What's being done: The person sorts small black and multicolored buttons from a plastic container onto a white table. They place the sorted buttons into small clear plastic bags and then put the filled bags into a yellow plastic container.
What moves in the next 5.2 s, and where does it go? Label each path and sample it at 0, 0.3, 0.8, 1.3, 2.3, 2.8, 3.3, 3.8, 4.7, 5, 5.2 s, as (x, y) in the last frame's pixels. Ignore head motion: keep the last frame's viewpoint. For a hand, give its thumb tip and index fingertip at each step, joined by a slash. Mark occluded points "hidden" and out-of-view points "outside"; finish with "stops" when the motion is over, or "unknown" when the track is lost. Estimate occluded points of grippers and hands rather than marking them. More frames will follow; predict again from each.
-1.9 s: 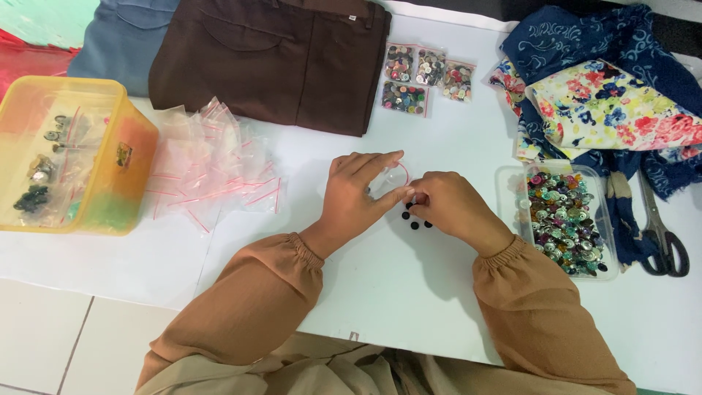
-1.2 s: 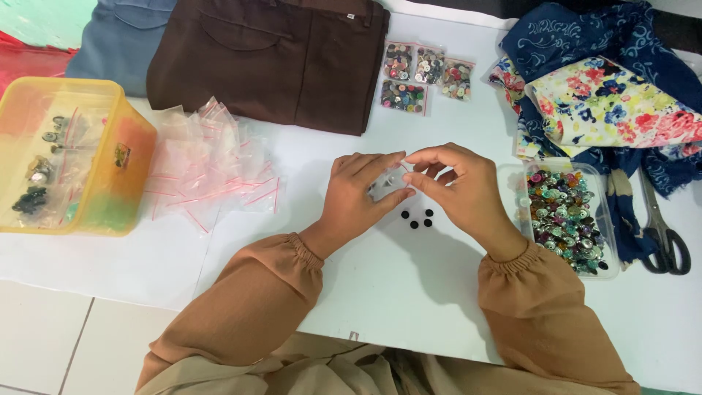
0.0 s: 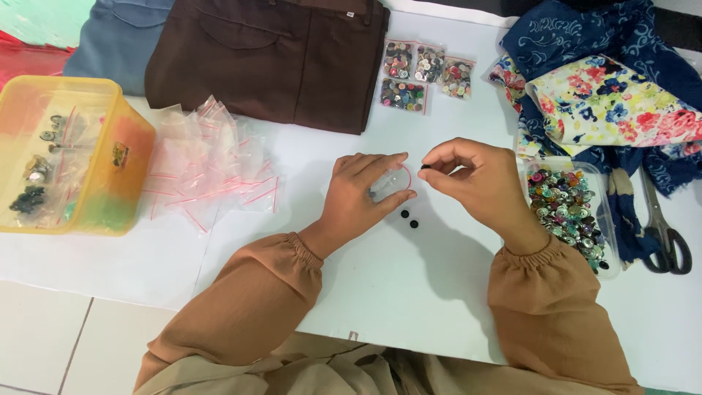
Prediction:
small clear zip bag with red seal: (388, 182) (386, 179) (373, 167) (378, 182) (377, 186) (257, 216) (18, 210) (47, 201) (26, 224) (26, 224) hidden
small round black button: (414, 224) (414, 224) (407, 201) (398, 173) hidden hidden hidden hidden hidden hidden hidden
left hand: (411, 191)/(407, 156) (408, 185)/(401, 148) (395, 170)/(383, 133) (406, 188)/(400, 147) (380, 170)/(378, 155) (277, 224)/(269, 211) (14, 203)/(1, 204) outside/(29, 192) (335, 182)/(340, 184) (484, 220)/(486, 229) (518, 229)/(520, 245)
right hand: (425, 172)/(425, 160) (420, 164)/(425, 154) (412, 221)/(405, 220) (393, 177)/(397, 163) (402, 160)/(394, 160) (274, 192)/(268, 166) (57, 195)/(36, 198) (75, 162)/(67, 177) (355, 229)/(343, 224) (544, 229)/(535, 216) (576, 251)/(570, 235)

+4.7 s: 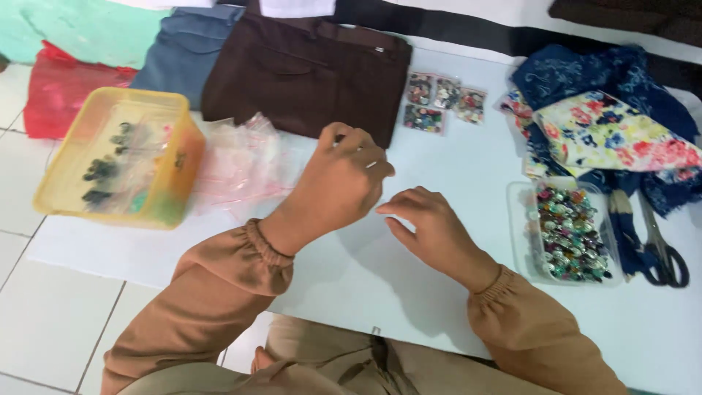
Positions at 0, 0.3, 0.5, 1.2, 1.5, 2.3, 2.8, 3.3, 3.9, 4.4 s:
left hand: (378, 174)/(383, 176) (506, 215)/(508, 224) (536, 227)/(537, 242) (548, 236)/(553, 223) (556, 223)/(558, 213) (557, 240)/(564, 230) (553, 235)/(567, 235) (550, 243)/(557, 231) (545, 239)/(548, 231) (550, 229)/(556, 223)
right hand: (390, 220)/(380, 214) (560, 228)/(551, 215) (589, 251)/(583, 237) (571, 237)/(571, 220) (578, 225)/(577, 210) (588, 239)/(586, 227) (595, 250)/(582, 239) (576, 245)/(573, 236) (566, 242)/(567, 235) (582, 233)/(590, 229)

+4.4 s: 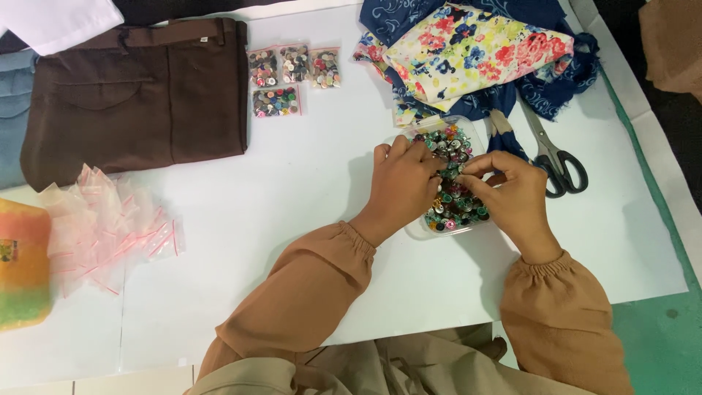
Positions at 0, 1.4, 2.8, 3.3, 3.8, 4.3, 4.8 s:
left hand: (435, 179)/(438, 172) (320, 194)/(321, 179) (422, 180)/(418, 179) (427, 182)/(425, 179) (421, 173)/(423, 168) (315, 199)/(320, 195) (318, 206)/(315, 196)
right hand: (462, 175)/(466, 169) (366, 186)/(359, 185) (441, 174)/(438, 169) (441, 172)/(440, 169) (440, 164)/(439, 163) (351, 193)/(349, 195) (347, 196)/(342, 194)

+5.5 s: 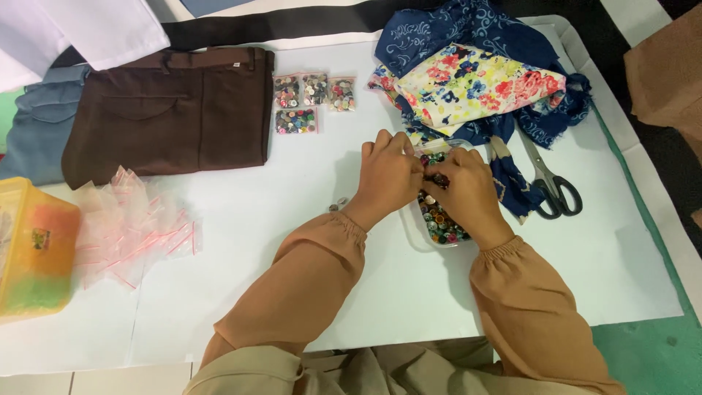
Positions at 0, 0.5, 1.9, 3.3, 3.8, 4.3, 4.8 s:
shiny silver-backed button: hidden hidden hidden hidden (415, 187) (332, 225) (336, 226)
left hand: (416, 174)/(418, 172) (418, 180)/(419, 178) (338, 217)/(333, 217) (434, 180)/(432, 179) (414, 196)/(411, 190) (331, 231)/(329, 224) (336, 234)/(329, 219)
right hand: (426, 182)/(429, 172) (436, 179)/(441, 169) (388, 194)/(388, 195) (456, 181)/(459, 177) (447, 175)/(449, 171) (351, 218)/(348, 218) (348, 223)/(350, 219)

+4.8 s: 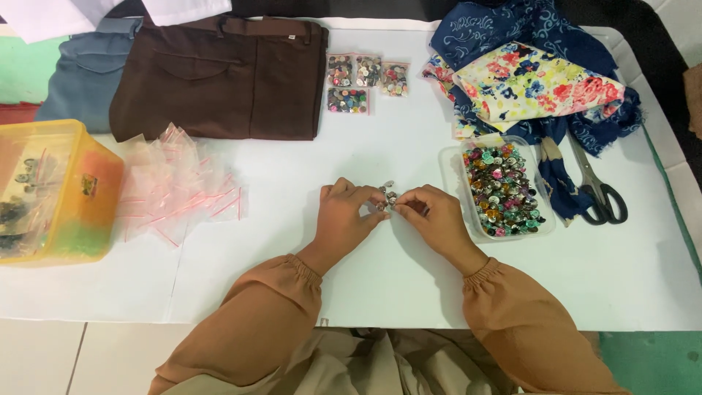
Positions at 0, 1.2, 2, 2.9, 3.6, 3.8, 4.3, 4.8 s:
small clear zip bag with red seal: hidden (172, 248) (166, 252) (267, 211) (340, 172) (341, 173) (356, 178) (357, 175)
left hand: (385, 216)/(381, 201) (180, 254)/(170, 229) (175, 250)/(158, 235) (276, 199)/(266, 203) (344, 158)/(336, 169) (344, 161)/(338, 169) (373, 187)/(352, 167) (374, 181)/(364, 146)
right hand: (397, 207)/(399, 203) (234, 230)/(220, 227) (182, 230)/(191, 232) (299, 183)/(295, 172) (362, 172)/(356, 167) (358, 175)/(356, 174) (367, 177)/(362, 167) (369, 171)/(361, 157)

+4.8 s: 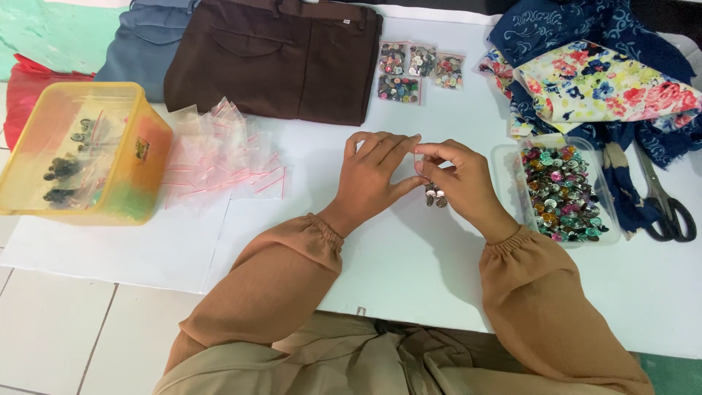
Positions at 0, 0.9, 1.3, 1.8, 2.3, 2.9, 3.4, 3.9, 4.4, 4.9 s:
shiny silver-backed button: hidden hidden (434, 158) (421, 153) hidden hidden hidden hidden hidden hidden
shiny silver-backed button: hidden hidden hidden hidden hidden hidden (441, 197) (441, 197) (441, 179) (420, 163)
right hand: (420, 163)/(412, 148) (436, 183)/(426, 175) (438, 161)/(435, 154) (426, 153)/(425, 141) (441, 192)/(424, 182) (431, 193)/(424, 184) (422, 161)/(422, 149) (441, 186)/(442, 180) (444, 183)/(440, 177) (423, 159)/(421, 150)

